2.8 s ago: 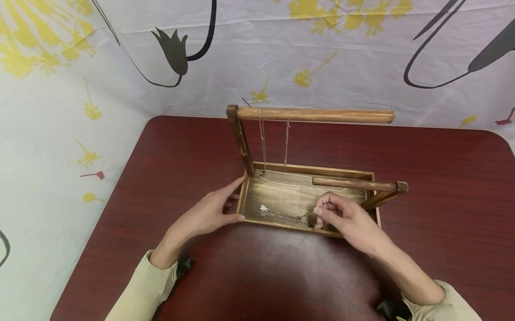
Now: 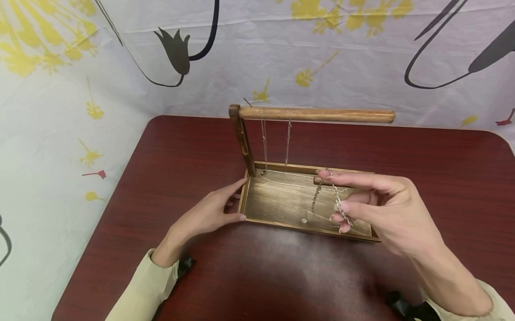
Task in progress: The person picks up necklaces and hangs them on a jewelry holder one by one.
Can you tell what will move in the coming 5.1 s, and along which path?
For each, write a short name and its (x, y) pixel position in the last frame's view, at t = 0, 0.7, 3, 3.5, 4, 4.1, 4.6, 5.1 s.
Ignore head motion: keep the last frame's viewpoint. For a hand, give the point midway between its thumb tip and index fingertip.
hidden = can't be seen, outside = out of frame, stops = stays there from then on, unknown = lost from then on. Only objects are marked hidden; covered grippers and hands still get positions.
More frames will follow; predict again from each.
chunky silver link necklace with charms: (330, 194) (359, 183) hidden hidden (445, 156) (444, 153) (428, 141) (421, 137)
right hand: (340, 195) (375, 186) unknown

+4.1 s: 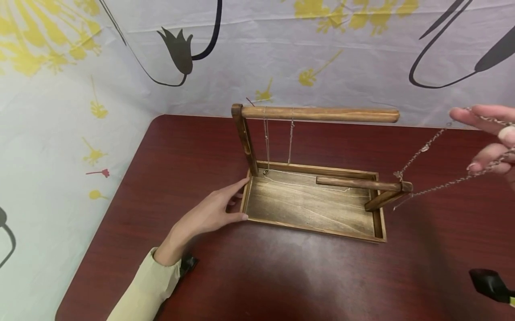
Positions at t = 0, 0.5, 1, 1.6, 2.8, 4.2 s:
chunky silver link necklace with charms: (449, 153) (433, 141) (425, 137) (403, 137) (366, 137) (324, 140)
right hand: (493, 119) (472, 107) (457, 103) (430, 101) (382, 102) (335, 103)

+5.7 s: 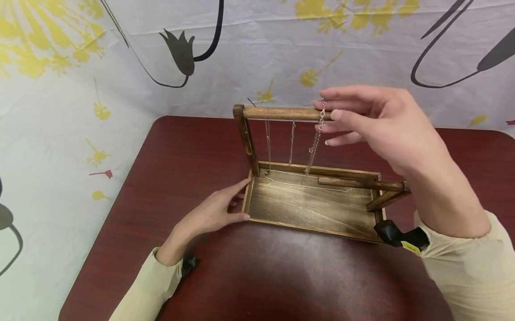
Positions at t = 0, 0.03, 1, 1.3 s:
right hand: (327, 105) (327, 106) (326, 116) (332, 118)

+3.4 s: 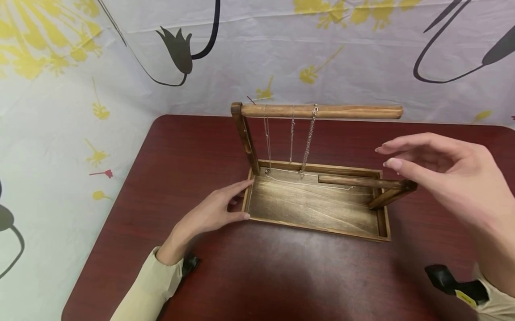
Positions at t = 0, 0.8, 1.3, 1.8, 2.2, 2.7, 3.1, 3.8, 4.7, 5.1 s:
right hand: (392, 157) (389, 193) (381, 202) (371, 207) (360, 208) (356, 205) (351, 202) (341, 195) (338, 195) (336, 197)

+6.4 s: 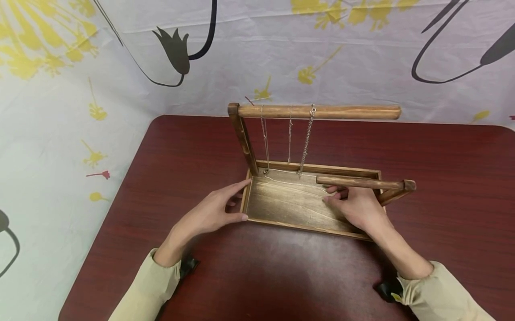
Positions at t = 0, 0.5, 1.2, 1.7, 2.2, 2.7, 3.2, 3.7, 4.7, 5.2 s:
thin gold snake-chain necklace: (304, 185) (303, 188) (302, 189) (302, 190) (304, 190) (306, 194) (309, 197) (317, 206) (333, 209) (353, 208)
right hand: (330, 194) (332, 195) (328, 196) (328, 196) (327, 196) (327, 202) (330, 207) (338, 210) (360, 204) (378, 203)

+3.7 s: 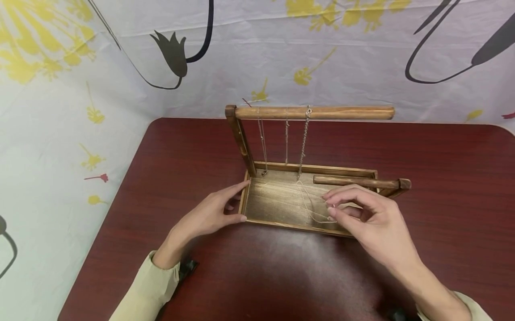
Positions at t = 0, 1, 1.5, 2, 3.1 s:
thin gold snake-chain necklace: (314, 205) (329, 208) (348, 206) (359, 196) hidden
right hand: (334, 209) (356, 202) (373, 201) (388, 196) unknown

